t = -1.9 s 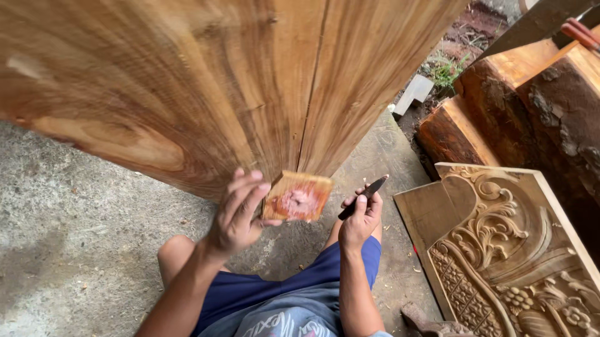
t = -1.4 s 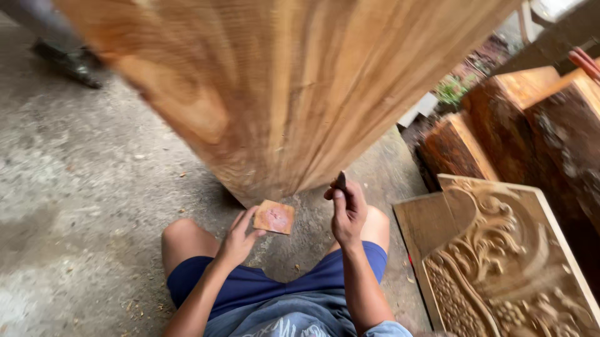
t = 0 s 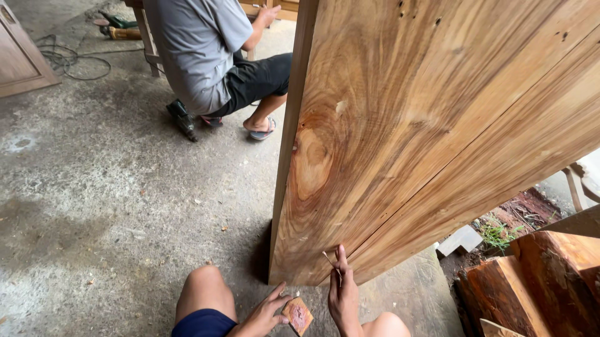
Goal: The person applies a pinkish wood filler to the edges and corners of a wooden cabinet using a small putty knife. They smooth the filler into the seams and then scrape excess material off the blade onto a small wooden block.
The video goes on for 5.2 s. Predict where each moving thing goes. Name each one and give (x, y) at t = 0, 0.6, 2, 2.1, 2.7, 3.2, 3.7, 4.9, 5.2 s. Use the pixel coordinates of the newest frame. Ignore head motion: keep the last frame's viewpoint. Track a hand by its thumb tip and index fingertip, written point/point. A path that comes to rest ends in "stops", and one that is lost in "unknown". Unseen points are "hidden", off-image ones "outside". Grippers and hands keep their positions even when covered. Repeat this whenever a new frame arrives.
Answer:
small wooden block with pink filler: (298, 315) (301, 277) (317, 282) (313, 282) (308, 281) (305, 283) (318, 284) (335, 281) (332, 281)
small black-handled putty knife: (333, 265) (384, 290) (388, 328) (389, 330) (400, 330) (399, 334) outside (392, 334) (393, 333)
left hand: (288, 320)/(292, 295) (287, 290)/(283, 258) (306, 304)/(300, 268) (303, 304)/(295, 267) (297, 303)/(289, 267) (296, 303)/(288, 267) (306, 301)/(300, 268) (320, 298)/(317, 262) (317, 299)/(315, 264)
right hand: (334, 269)/(334, 263) (381, 296)/(385, 288) (394, 320)/(396, 316) (395, 320)/(398, 316) (404, 322)/(407, 318) (406, 325)/(407, 321) (402, 332)/(404, 328) (401, 324)/(400, 320) (402, 324)/(401, 320)

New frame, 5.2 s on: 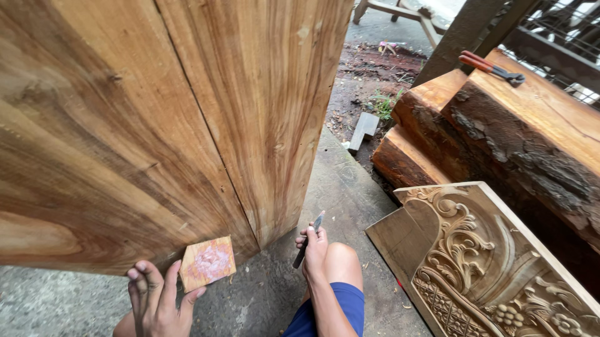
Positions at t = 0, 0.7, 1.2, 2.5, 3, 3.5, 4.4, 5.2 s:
small wooden block with pink filler: (208, 262) (211, 258) (207, 266) (180, 285) (238, 262) (252, 256) (341, 127) hidden
small black-handled putty knife: (308, 240) (308, 239) (303, 249) (282, 245) (312, 258) (358, 244) (430, 124) hidden
left hand: (203, 290)/(175, 264) (206, 286)/(179, 260) (204, 290)/(174, 264) (186, 311)/(148, 295) (233, 288)/(208, 262) (226, 254)/(221, 244) (306, 133)/(290, 107) unknown
right hand: (311, 228)/(310, 224) (311, 226)/(309, 224) (306, 236)/(305, 232) (277, 231)/(277, 225) (312, 245)/(312, 240) (363, 238)/(364, 226) (441, 115)/(442, 105) unknown

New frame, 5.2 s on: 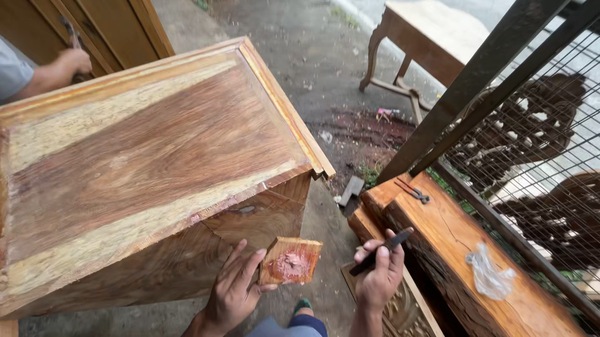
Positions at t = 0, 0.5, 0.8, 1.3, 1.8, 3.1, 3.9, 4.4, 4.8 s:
small wooden block with pink filler: (292, 261) (275, 288) (259, 293) (249, 303) (245, 293) (375, 207) (347, 231) (327, 256) (287, 310)
small black-handled putty knife: (382, 251) (362, 268) (347, 276) (336, 269) (321, 254) (414, 189) (376, 187) (342, 225) (305, 267)
left hand: (275, 286)/(259, 254) (260, 309)/(245, 272) (240, 314)/(228, 278) (230, 325)/(218, 285) (229, 316)/(214, 279) (376, 227)/(360, 202) (348, 251)/(326, 227) (330, 276)/(303, 256) (288, 336)/(260, 313)
right hand: (385, 250)/(390, 234) (364, 260)/(368, 241) (349, 274)/(355, 254) (332, 275)/(336, 264) (320, 264)/(319, 252) (413, 184)/(408, 182) (374, 182)/(367, 179) unknown

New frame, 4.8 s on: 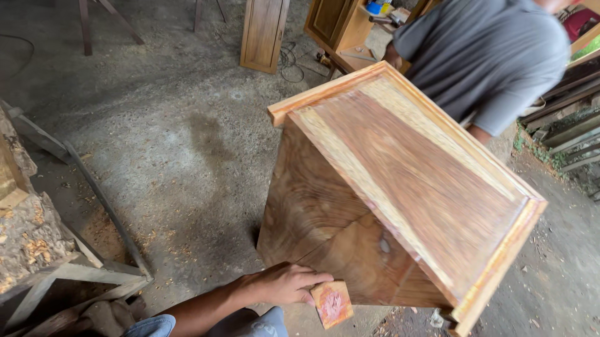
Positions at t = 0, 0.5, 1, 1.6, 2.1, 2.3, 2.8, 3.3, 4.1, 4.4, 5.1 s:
small wooden block with pink filler: (332, 303) (273, 218) (258, 209) (259, 206) (259, 207) (259, 204) (249, 203) (254, 203) (256, 201) (256, 199) (247, 182)
small black-handled putty knife: (358, 320) (304, 261) (271, 225) (271, 222) (267, 227) (271, 226) (261, 227) (308, 246) (268, 226) (262, 220) (255, 235)
left hand: (310, 305)/(328, 278) (255, 228)/(261, 205) (239, 207)/(247, 197) (241, 201)/(247, 194) (241, 190)/(265, 193) (242, 188)/(266, 194) (233, 187)/(253, 188) (241, 191)/(261, 196) (241, 189)/(264, 190) (242, 191)/(258, 187) (230, 177)/(249, 174)

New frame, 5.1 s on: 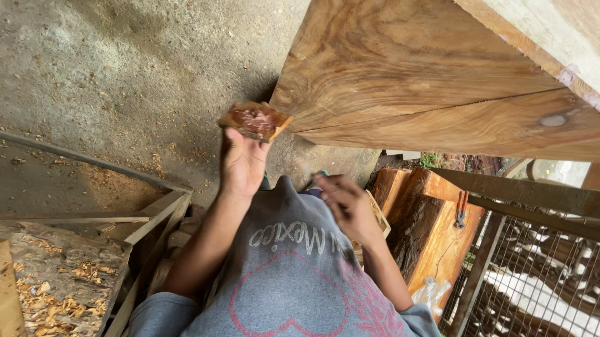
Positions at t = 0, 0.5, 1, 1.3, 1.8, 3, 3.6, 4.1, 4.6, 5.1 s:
small wooden block with pink filler: (255, 122) (275, 135) (257, 119) (263, 121) (255, 136) (257, 145) (260, 141) (252, 141) (248, 149) (250, 163)
small black-handled putty knife: (314, 185) (306, 151) (301, 167) (359, 159) (337, 168) (409, 165) (418, 164) (399, 158) (369, 163) (354, 161)
left hand: (231, 133)/(246, 104) (249, 144)/(263, 115) (228, 130)/(248, 102) (231, 137)/(243, 88) (228, 150)/(239, 108) (228, 159)/(245, 117) (232, 152)/(249, 112) (225, 150)/(243, 114) (215, 155)/(246, 126) (215, 159)/(256, 135)
right hand: (325, 194)/(322, 173) (312, 174)/(308, 155) (314, 183)/(307, 163) (355, 168)/(358, 154) (341, 173)/(341, 165) (411, 172)/(412, 165) (418, 170)/(419, 164) (402, 166)/(404, 160) (370, 169)/(371, 164) (356, 165)/(355, 157)

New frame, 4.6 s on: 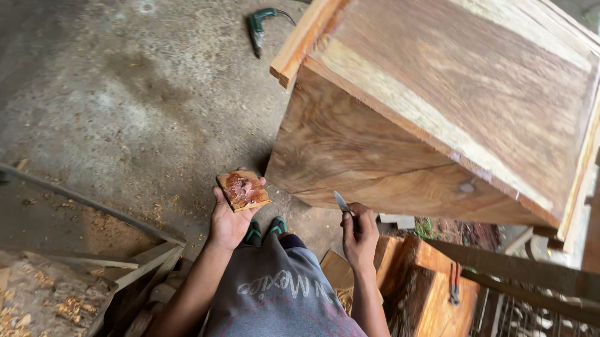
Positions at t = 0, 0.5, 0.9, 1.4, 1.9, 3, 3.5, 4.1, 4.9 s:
small wooden block with pink filler: (243, 190) (243, 201) (236, 187) (156, 90) (106, 71) hidden outside outside outside
small black-handled putty knife: (347, 210) (334, 207) (336, 209) (279, 172) (213, 109) outside outside (439, 14) (454, 36)
left hand: (214, 192)/(243, 171) (213, 196)/(251, 178) (206, 180)/(249, 163) (122, 78)/(178, 61) (74, 55)/(136, 54) outside outside outside outside/(488, 10)
right hand: (348, 214)/(349, 211) (336, 210)/(335, 204) (337, 211)/(336, 203) (277, 176)/(279, 169) (213, 113)/(217, 107) outside outside (436, 12)/(441, 20) (451, 30)/(454, 42)

